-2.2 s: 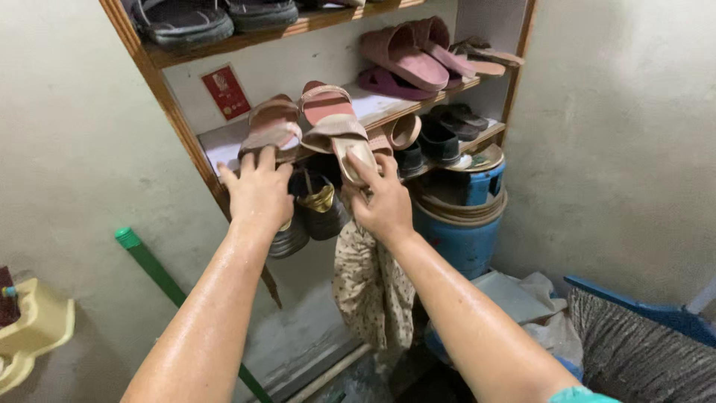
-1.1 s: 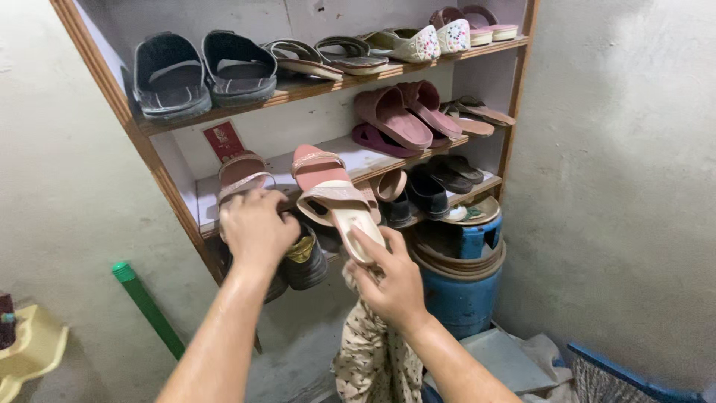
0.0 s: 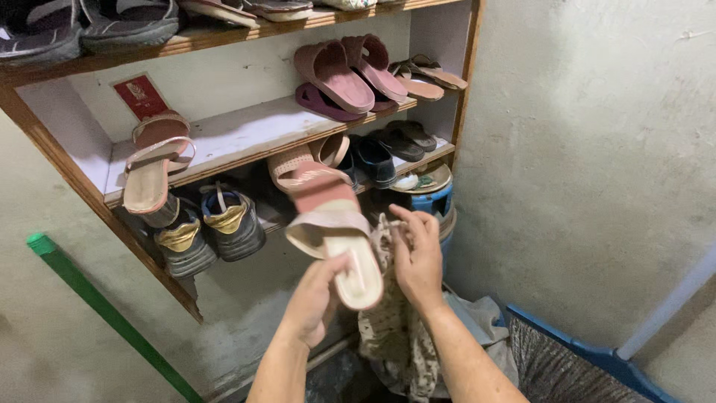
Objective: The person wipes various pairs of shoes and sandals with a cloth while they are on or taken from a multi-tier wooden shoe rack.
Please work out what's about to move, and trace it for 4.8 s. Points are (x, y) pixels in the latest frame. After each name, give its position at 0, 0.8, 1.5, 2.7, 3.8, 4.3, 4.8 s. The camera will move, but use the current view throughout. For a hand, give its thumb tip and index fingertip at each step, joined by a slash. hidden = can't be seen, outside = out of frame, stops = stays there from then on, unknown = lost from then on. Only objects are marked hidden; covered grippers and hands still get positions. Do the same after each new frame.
pink block-heel sandal with glitter straps: (333, 227) (313, 219) (348, 201) (325, 297) (305, 313) (293, 292) (295, 292)
beige patterned cloth: (397, 313) (362, 317) (354, 302) (320, 281) (320, 317) (335, 298) (304, 332)
left hand: (342, 259)/(358, 258) (319, 251)/(333, 252) (363, 295)/(356, 282) (325, 281)/(322, 240) (312, 282)/(312, 238) (289, 264)/(316, 252) (257, 244)/(320, 249)
right hand: (395, 231)/(395, 209) (402, 323)/(390, 321) (344, 265)/(342, 246) (324, 254)/(304, 245) (315, 285)/(293, 274) (346, 270)/(322, 250) (300, 283)/(285, 264)

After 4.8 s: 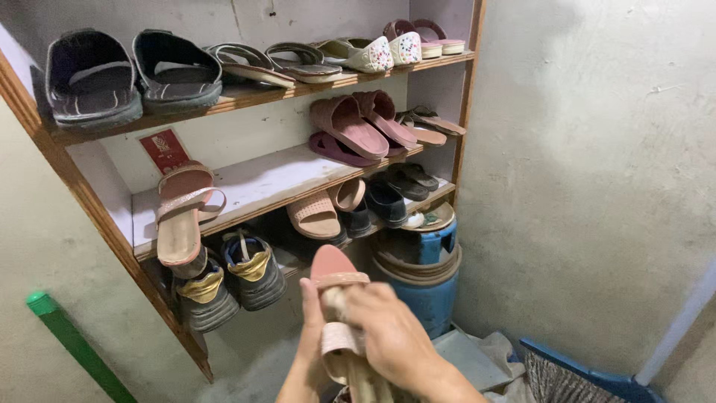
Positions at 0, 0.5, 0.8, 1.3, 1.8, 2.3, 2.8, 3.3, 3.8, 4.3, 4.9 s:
pink block-heel sandal with glitter straps: (339, 330) (329, 305) (323, 318) (319, 308) (329, 301) (308, 302) (310, 299) (337, 302) (321, 304) (304, 295) (322, 298)
beige patterned cloth: (364, 369) (348, 344) (355, 354) (398, 344) (372, 351) (354, 379) (362, 357) (357, 369) (343, 370) (346, 349) (392, 399)
left hand: (301, 283)/(358, 286) (289, 286)/(346, 265) (275, 276)/(330, 264) (254, 268)/(318, 254) (262, 280)/(315, 255) (237, 286)/(297, 254) (245, 289)/(289, 259) (281, 279)/(332, 264) (258, 282)/(311, 263) (225, 293)/(281, 250) (241, 301)/(295, 248)
right hand: (355, 320)/(338, 302) (335, 320)/(332, 284) (343, 311)/(334, 294) (409, 293)/(401, 280) (329, 389)/(338, 319) (363, 363)/(340, 346) (335, 392)/(334, 346) outside/(329, 313) (330, 397)/(329, 341) (338, 399)/(344, 365) (379, 332)/(382, 291)

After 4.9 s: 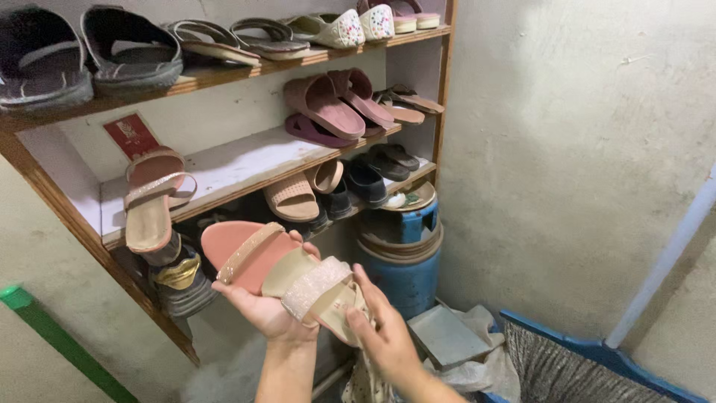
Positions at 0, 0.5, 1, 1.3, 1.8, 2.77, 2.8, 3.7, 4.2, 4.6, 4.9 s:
pink block-heel sandal with glitter straps: (293, 280) (338, 257) (352, 259) (363, 252) (371, 265) (385, 262) (383, 262) (359, 252) (348, 255) (339, 230) (320, 248)
beige patterned cloth: (366, 375) (374, 369) (395, 370) (410, 365) (440, 362) (459, 351) (458, 350) (453, 320) (402, 318) (373, 304) (393, 333)
left hand: (209, 286)/(263, 230) (288, 278)/(334, 254) (359, 273)/(383, 272) (367, 265)/(389, 259) (370, 266)/(391, 258) (386, 263)/(412, 251) (386, 263)/(410, 250) (380, 288)/(393, 273) (359, 293)/(373, 289) (351, 293)/(334, 288) (328, 289)/(314, 268)
right hand: (351, 311)/(356, 271) (393, 282)/(373, 297) (416, 272)/(388, 287) (432, 271)/(397, 269) (450, 292)/(425, 260) (472, 296)/(445, 267) (470, 288)/(444, 262) (456, 245)/(445, 243) (395, 281)/(386, 257) (373, 290)/(356, 273) (398, 263)/(380, 247)

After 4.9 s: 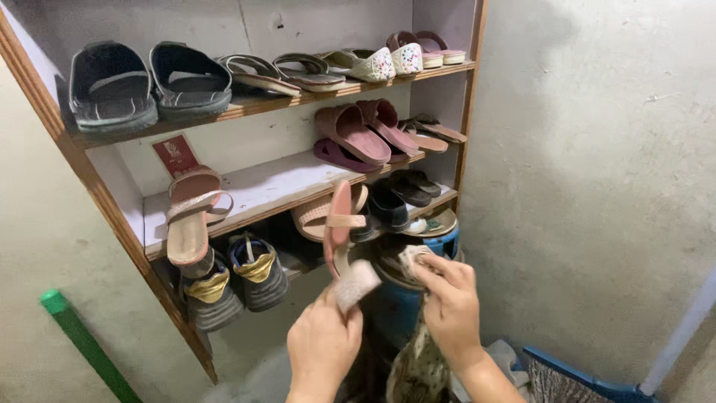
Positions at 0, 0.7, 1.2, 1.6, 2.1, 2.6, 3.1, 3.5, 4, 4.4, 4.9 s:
pink block-heel sandal with glitter straps: (346, 266) (348, 274) (314, 277) (314, 272) (307, 266) (303, 286) (300, 284) (308, 287) (324, 248) (297, 197) (290, 157)
beige patterned cloth: (418, 353) (396, 331) (386, 339) (358, 330) (375, 347) (400, 356) (360, 329) (391, 353) (359, 356) (349, 311) (313, 266)
left hand: (353, 307)/(340, 286) (362, 314)/(353, 322) (332, 306)/(344, 299) (328, 301)/(340, 295) (326, 293)/(347, 272) (337, 297)/(333, 290) (333, 300)/(337, 292) (338, 297)/(345, 291) (331, 283)/(357, 286) (357, 338)/(372, 314) (301, 285)/(298, 252)
right hand: (423, 284)/(406, 268) (411, 281)/(398, 257) (400, 302)/(389, 276) (347, 366)/(344, 328) (381, 342)/(380, 319) (400, 312)/(399, 299) (369, 342)/(356, 317) (408, 308)/(390, 290) (369, 305)/(369, 274) (330, 247)/(345, 219) (307, 190)/(311, 162)

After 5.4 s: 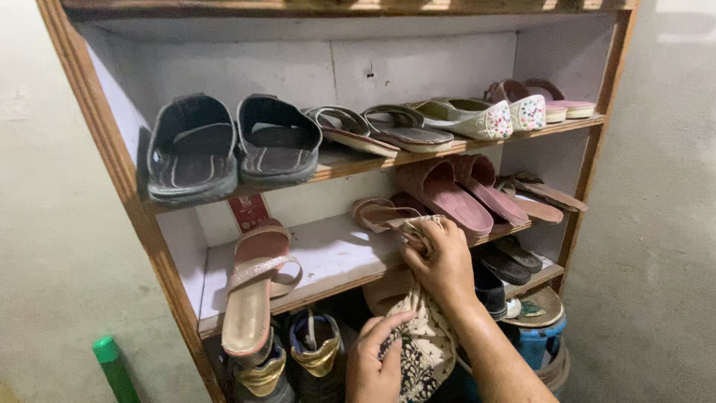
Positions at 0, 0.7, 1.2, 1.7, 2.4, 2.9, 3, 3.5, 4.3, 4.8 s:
pink block-heel sandal with glitter straps: (255, 283) (255, 283) (255, 283) (260, 279) (278, 286) (361, 301) (372, 312) outside outside outside
beige patterned cloth: (421, 341) (427, 336) (379, 373) outside outside outside outside outside outside outside
left hand: (400, 340)/(409, 312) (404, 339)/(411, 313) (357, 345)/(361, 335) (262, 395)/(276, 382) outside outside outside outside outside outside
right hand: (407, 249)/(414, 222) (407, 248)/(431, 212) (371, 294)/(363, 268) (200, 379)/(248, 291) (262, 373)/(288, 318) (387, 393)/(385, 344) outside/(398, 363) outside outside outside/(581, 400)

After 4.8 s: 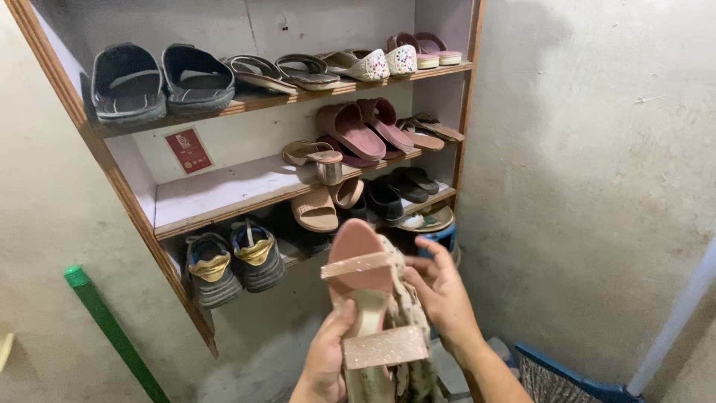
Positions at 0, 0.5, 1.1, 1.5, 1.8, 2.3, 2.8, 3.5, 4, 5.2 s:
pink block-heel sandal with glitter straps: (367, 313) (342, 313) (335, 313) (332, 305) (330, 306) (335, 303) (341, 298) (322, 287) (320, 256) (346, 289)
beige patterned cloth: (411, 319) (413, 317) (362, 311) (357, 290) (386, 288) (375, 287) (358, 282) (344, 299) (325, 276) (362, 334)
left hand: (349, 301)/(369, 298) (331, 298)/(347, 301) (323, 301)/(335, 288) (321, 300)/(328, 280) (317, 296)/(331, 287) (327, 296)/(335, 283) (325, 293)/(324, 268) (305, 280)/(325, 272) (304, 288)/(330, 275) (296, 293)/(355, 280)
right hand: (411, 274)/(416, 246) (434, 267)/(417, 252) (360, 289)/(350, 277) (356, 266)/(341, 250) (396, 248)/(378, 225) (383, 248)/(370, 229) (358, 257)/(344, 240) (355, 306)/(334, 289) (318, 297)/(302, 278) (367, 327)/(353, 309)

